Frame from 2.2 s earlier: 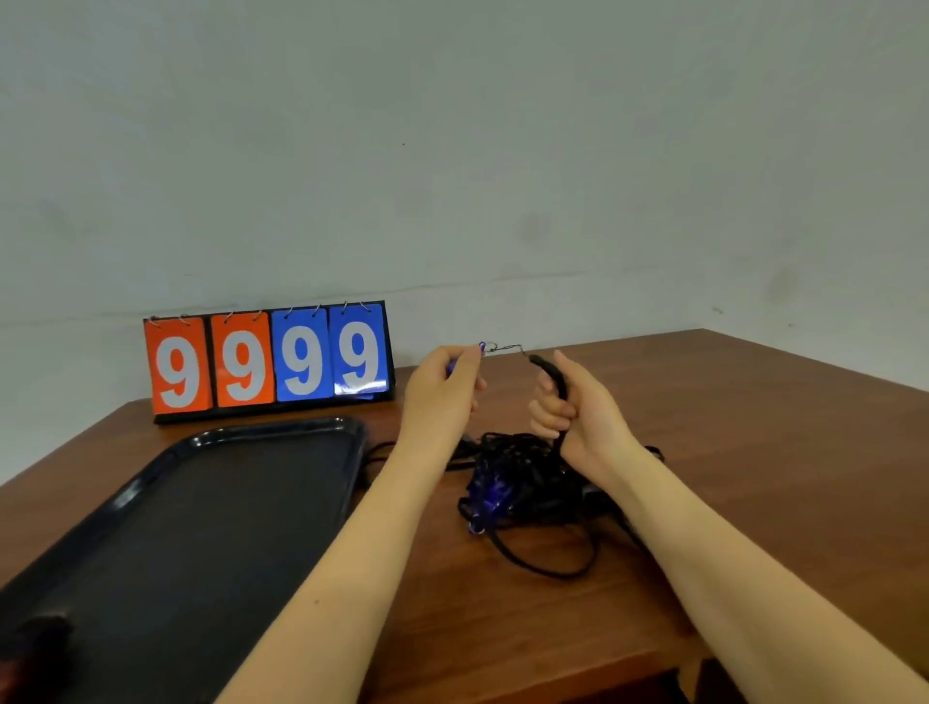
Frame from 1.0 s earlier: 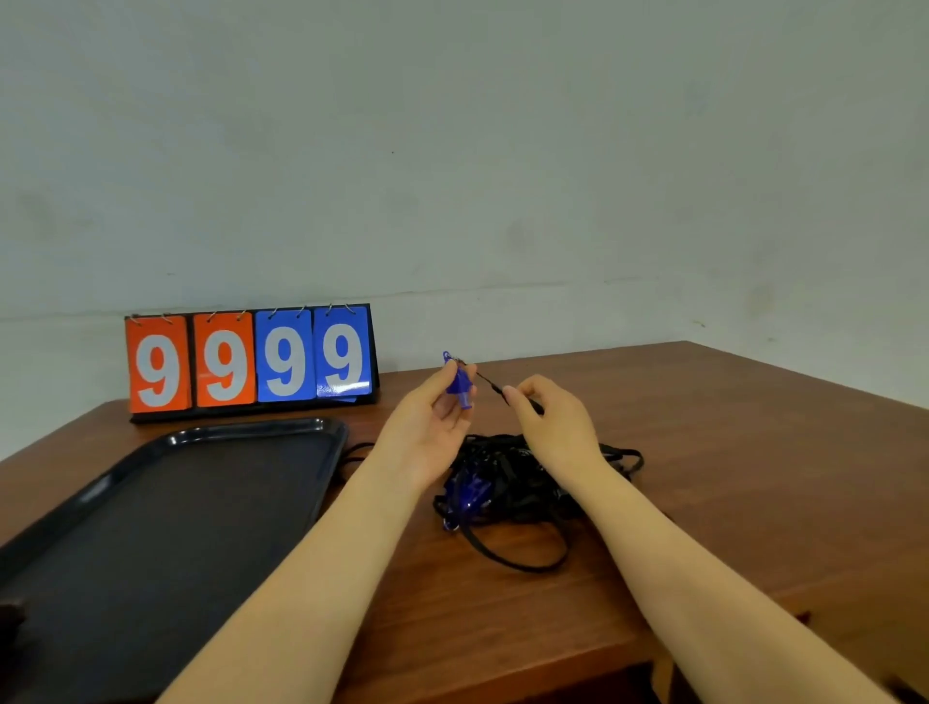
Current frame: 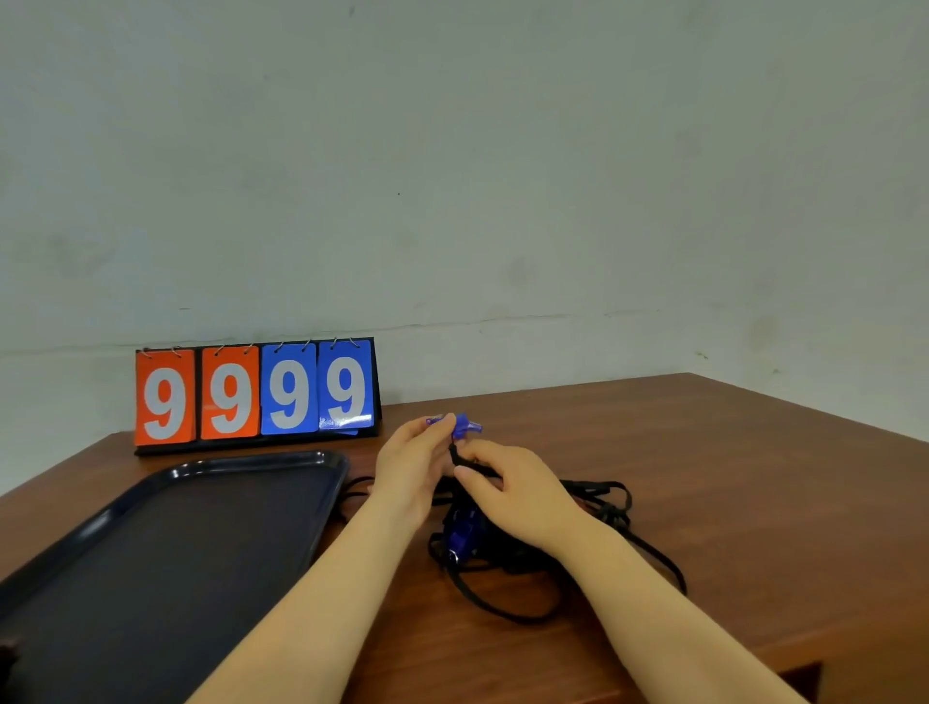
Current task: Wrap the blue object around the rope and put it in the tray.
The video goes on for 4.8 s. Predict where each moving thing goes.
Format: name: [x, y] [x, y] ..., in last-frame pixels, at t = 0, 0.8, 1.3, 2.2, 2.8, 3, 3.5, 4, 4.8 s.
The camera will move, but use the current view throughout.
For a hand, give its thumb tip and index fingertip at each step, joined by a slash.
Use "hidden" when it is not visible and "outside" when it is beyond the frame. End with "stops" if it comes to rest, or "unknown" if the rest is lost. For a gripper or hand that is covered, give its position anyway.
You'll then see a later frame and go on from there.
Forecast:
blue whistle with black lanyard: [460, 427] [499, 432] [480, 425] [494, 438] [479, 421] [472, 426] [483, 437] [489, 423] [461, 438]
left hand: [456, 421]/[454, 416] [487, 425]/[499, 412] [467, 422]/[474, 409] [488, 430]/[492, 409] [468, 421]/[476, 406] [464, 423]/[466, 403] [478, 423]/[482, 399] [474, 418]/[484, 410] [457, 427]/[453, 404]
right hand: [454, 466]/[442, 463] [510, 411]/[500, 423] [490, 437]/[469, 440] [518, 407]/[504, 432] [494, 432]/[474, 437] [475, 452]/[459, 444] [499, 413]/[495, 434] [498, 425]/[492, 435] [490, 424]/[482, 441]

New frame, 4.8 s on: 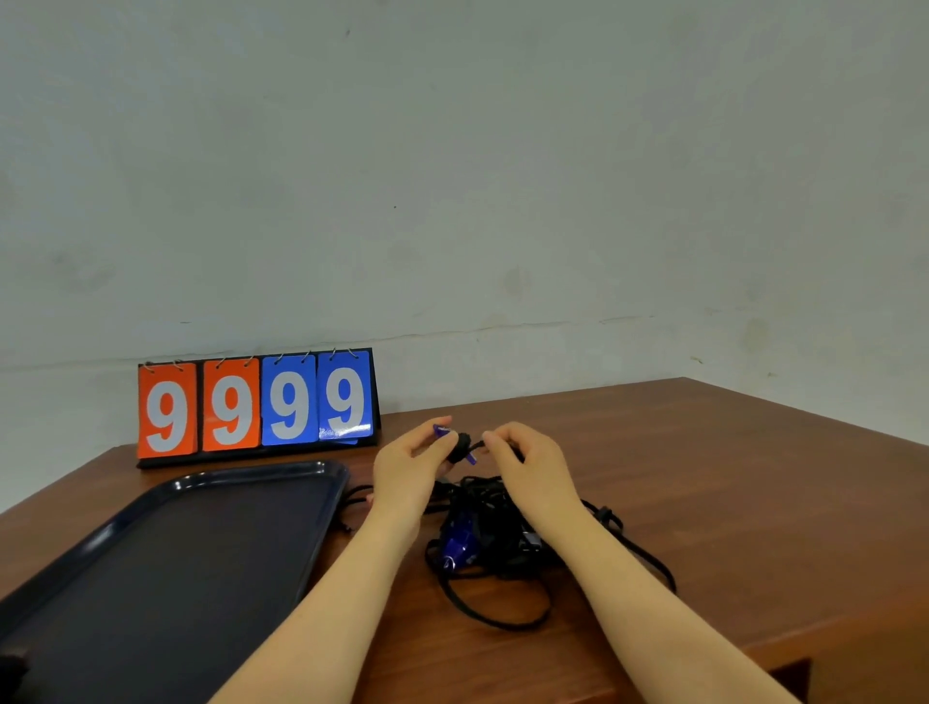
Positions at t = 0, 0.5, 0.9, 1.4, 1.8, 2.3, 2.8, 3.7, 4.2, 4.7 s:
blue whistle with black lanyard: [457, 446] [474, 435] [453, 428] [455, 447] [478, 452] [482, 451] [459, 438] [456, 444] [471, 453] [469, 451]
left hand: [453, 435]/[449, 413] [464, 429]/[470, 415] [442, 425]/[448, 414] [452, 433]/[449, 414] [471, 438]/[477, 434] [478, 431]/[491, 432] [455, 422]/[469, 420] [450, 428]/[463, 431] [451, 421]/[474, 443] [481, 427]/[487, 443]
right hand: [486, 432]/[477, 448] [494, 424]/[488, 444] [466, 459]/[459, 471] [475, 446]/[478, 462] [494, 430]/[495, 455] [503, 434]/[497, 452] [485, 442]/[476, 442] [488, 435]/[484, 432] [490, 435]/[477, 431] [483, 437]/[475, 435]

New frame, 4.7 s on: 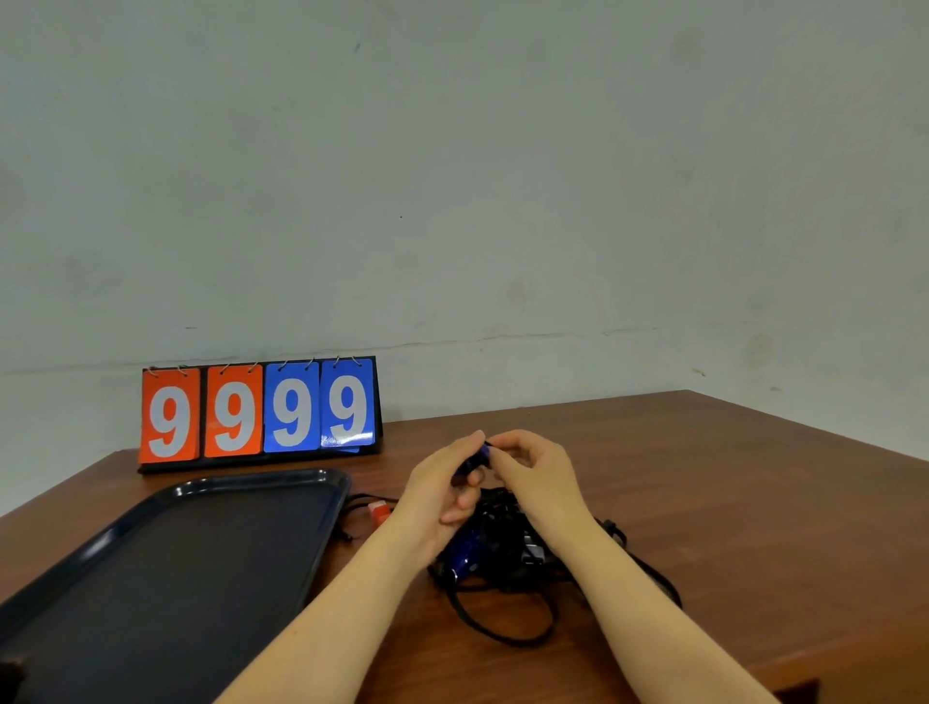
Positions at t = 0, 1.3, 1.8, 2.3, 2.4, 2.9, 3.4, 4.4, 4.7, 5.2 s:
blue whistle with black lanyard: [473, 462] [458, 455] [454, 455] [450, 456] [454, 454] [442, 461] [471, 475] [477, 467] [461, 460] [443, 460]
left hand: [485, 437]/[491, 454] [478, 428]/[483, 459] [452, 434]/[471, 445] [459, 427]/[467, 449] [463, 427]/[474, 451] [444, 440]/[459, 454] [469, 448]/[470, 466] [476, 439]/[482, 462] [456, 442]/[469, 457] [445, 440]/[458, 451]
right hand: [487, 447]/[479, 445] [492, 445]/[487, 442] [482, 460]/[474, 457] [493, 443]/[477, 447] [497, 439]/[484, 441] [475, 463]/[474, 469] [483, 456]/[476, 459] [482, 454]/[469, 459] [478, 460]/[466, 455] [475, 464]/[462, 462]

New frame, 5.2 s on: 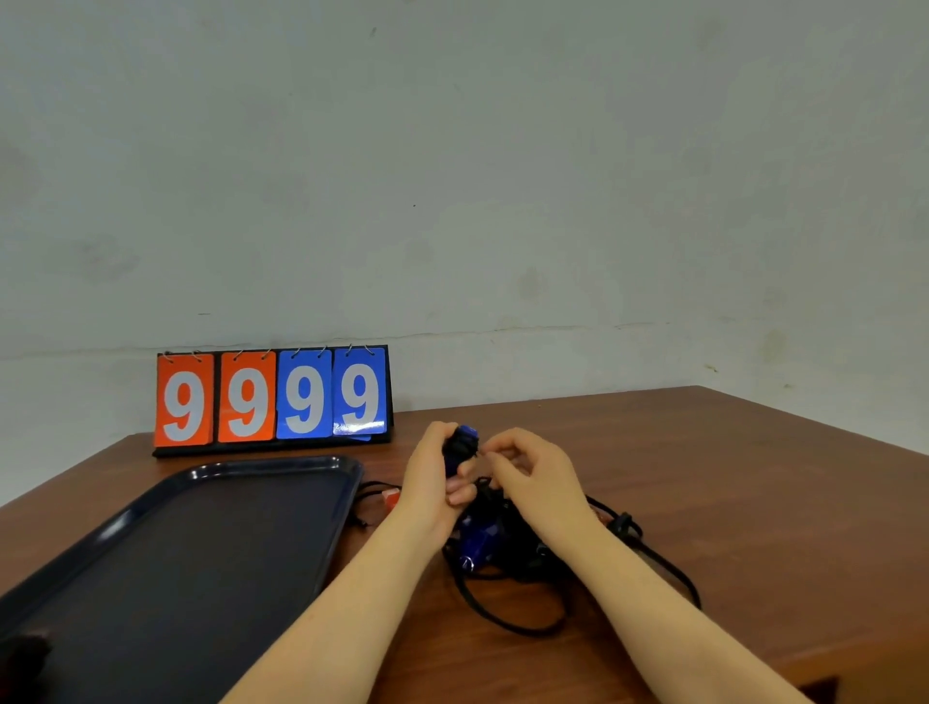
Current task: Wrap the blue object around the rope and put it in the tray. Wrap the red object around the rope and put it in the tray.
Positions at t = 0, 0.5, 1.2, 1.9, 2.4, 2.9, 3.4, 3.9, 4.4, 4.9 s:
blue whistle with black lanyard: [459, 449] [471, 449] [477, 452] [494, 445] [498, 452] [481, 445] [126, 632] [92, 662] stops
red whistle with black lanyard: [392, 499] [392, 499] [392, 499] [392, 499] [392, 499] [392, 499] [392, 499] [392, 499] [404, 488] [416, 477]
left hand: [461, 429]/[474, 441] [474, 423]/[490, 444] [475, 436]/[499, 444] [489, 425]/[503, 427] [489, 441]/[488, 432] [425, 398]/[434, 390] outside/[29, 572] outside [206, 525]/[230, 510] [427, 501]/[411, 478]
right hand: [491, 453]/[479, 451] [489, 443]/[486, 434] [499, 445]/[492, 438] [504, 435]/[497, 412] [506, 441]/[495, 422] [480, 440]/[476, 421] [107, 615]/[126, 589] [90, 635]/[124, 591] [308, 535]/[301, 524] [484, 541]/[482, 506]

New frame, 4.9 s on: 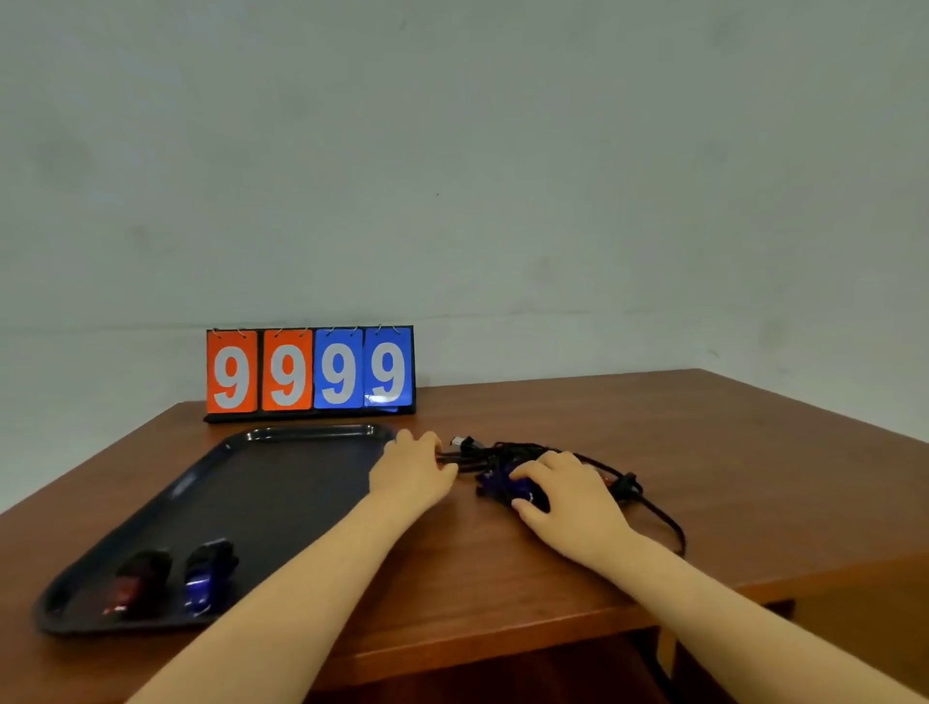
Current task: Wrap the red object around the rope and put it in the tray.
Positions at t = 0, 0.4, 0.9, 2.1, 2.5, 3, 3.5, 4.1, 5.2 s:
red whistle with black lanyard: [447, 444] [453, 435] [425, 357] [410, 448] [438, 469] stops
blue whistle with black lanyard: hidden hidden hidden hidden hidden hidden [536, 446] [525, 450] [571, 429]
tangled bunch of black lanyards and whistles: [552, 479] [557, 484] [582, 483] [582, 483] [582, 483] [591, 490] [566, 476] [552, 483] [548, 480]
left hand: [456, 462]/[440, 443] [458, 421]/[460, 406] [434, 334]/[452, 324] [453, 440]/[463, 440] [532, 425]/[545, 427] [583, 442]/[581, 458] [494, 383]/[511, 387] [511, 382]/[523, 394] [512, 411]/[519, 417]
right hand: [507, 493]/[504, 465] [535, 461]/[533, 452] [434, 437]/[432, 463] [568, 352]/[548, 365] [606, 407]/[635, 440] [607, 459]/[605, 468] [590, 381]/[573, 384] [533, 443]/[550, 451] [578, 414]/[575, 402]

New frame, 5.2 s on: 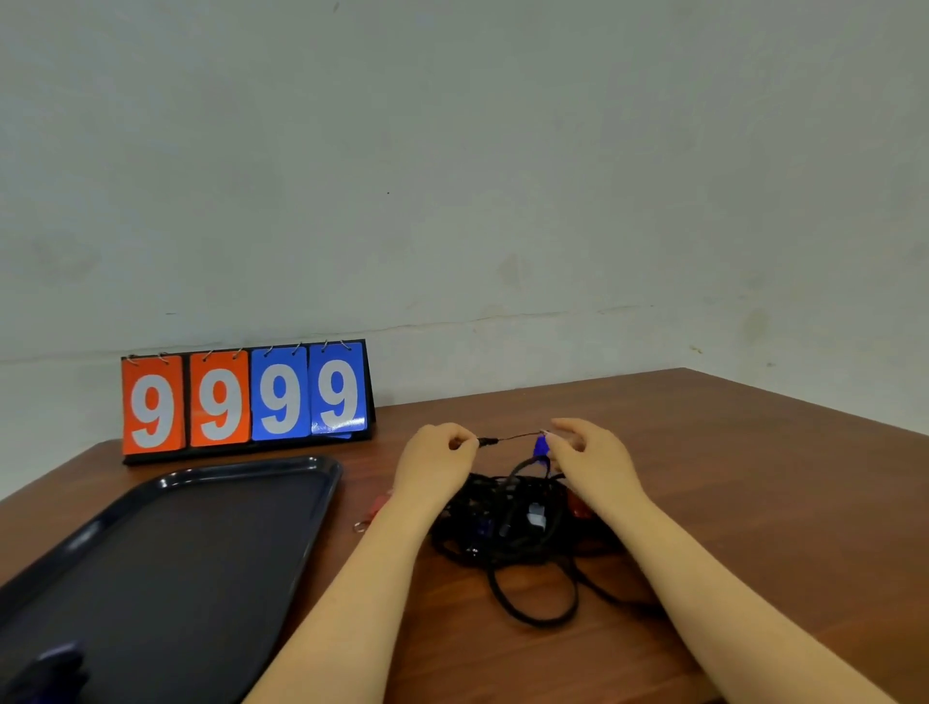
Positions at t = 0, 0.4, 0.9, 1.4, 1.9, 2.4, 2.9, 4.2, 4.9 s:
red whistle with black lanyard: [377, 508] [377, 508] [383, 529] [426, 384] [402, 423] [432, 406] [411, 399] [463, 431] [440, 438]
blue whistle with black lanyard: [543, 449] [518, 445] [518, 445] [518, 445] [518, 445] [518, 445] [518, 445] [518, 445] hidden
left hand: [472, 434]/[482, 440] [421, 438]/[437, 440] [406, 533]/[408, 543] [440, 382]/[446, 384] [413, 412]/[416, 409] [427, 402]/[443, 389] [424, 408]/[417, 395] [459, 428]/[465, 421] [437, 429]/[437, 412]
right hand: [549, 433]/[546, 418] [512, 469]/[517, 492] [525, 460]/[529, 487] [491, 436]/[465, 473] [646, 317]/[641, 331] [527, 408]/[528, 382] [470, 424]/[480, 455] [521, 404]/[510, 414] [473, 437]/[456, 441]

